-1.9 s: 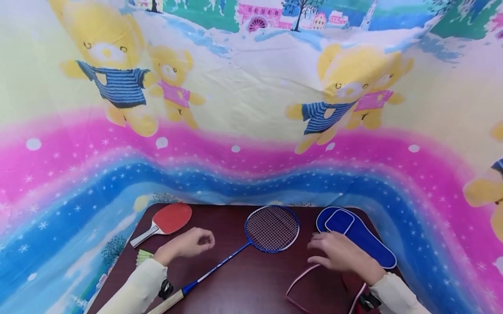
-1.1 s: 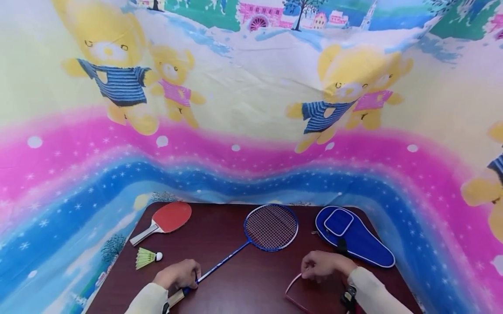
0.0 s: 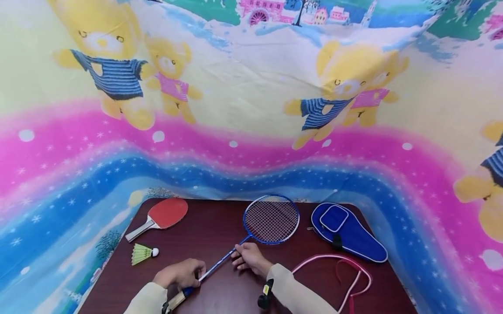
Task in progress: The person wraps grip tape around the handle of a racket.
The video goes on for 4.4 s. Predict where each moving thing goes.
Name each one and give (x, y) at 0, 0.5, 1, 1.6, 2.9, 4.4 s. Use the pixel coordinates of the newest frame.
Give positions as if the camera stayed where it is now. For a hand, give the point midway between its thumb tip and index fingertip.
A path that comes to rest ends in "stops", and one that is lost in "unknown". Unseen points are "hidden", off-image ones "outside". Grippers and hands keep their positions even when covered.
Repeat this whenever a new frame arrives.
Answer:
blue and white badminton racket: (239, 244) (248, 228) (264, 212) (264, 184) (262, 172) (262, 166)
left hand: (199, 285) (211, 271) (234, 258) (257, 244) (262, 248) (261, 246)
right hand: (236, 251) (244, 235) (260, 216) (260, 193) (261, 179) (263, 176)

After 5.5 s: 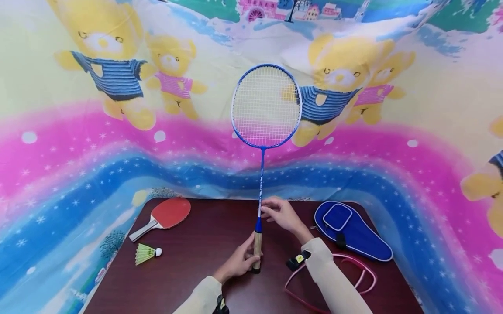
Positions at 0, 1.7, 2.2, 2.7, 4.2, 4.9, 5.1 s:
red grip tape strip: (336, 276) (336, 276) (317, 270) (309, 255) stops
left hand: (260, 244) (260, 244) (260, 244) (259, 244) (258, 231) (259, 225) (259, 225)

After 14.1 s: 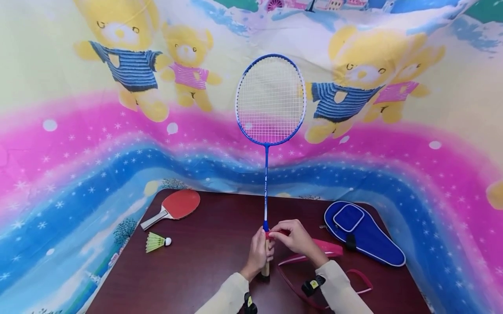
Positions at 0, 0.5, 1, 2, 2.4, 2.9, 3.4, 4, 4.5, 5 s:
blue and white badminton racket: (266, 162) (265, 164) (267, 164) (271, 161) (271, 157) (273, 157) (275, 159) (276, 157) (270, 158) (277, 159)
red grip tape strip: (322, 255) (323, 253) (324, 254) (321, 254) (321, 253) (322, 255) (315, 257) stops
left hand: (271, 234) (285, 241) (282, 242) (272, 232) (274, 231) (276, 235) (277, 236) (276, 234) (273, 235) (277, 237)

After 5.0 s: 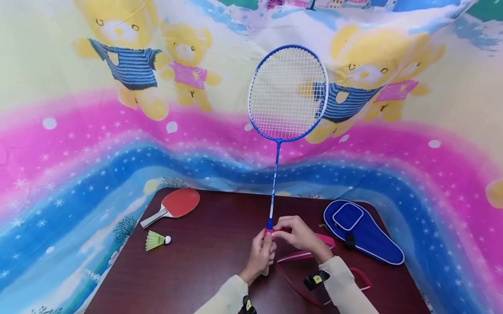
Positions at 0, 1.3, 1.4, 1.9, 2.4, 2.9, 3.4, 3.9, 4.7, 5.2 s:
blue and white badminton racket: (277, 159) (273, 161) (273, 161) (270, 160) (273, 159) (274, 157) (265, 157) (269, 159) (277, 157) (267, 156)
left hand: (276, 237) (273, 239) (274, 239) (275, 237) (276, 240) (276, 236) (271, 240) (272, 243) (274, 235) (269, 228)

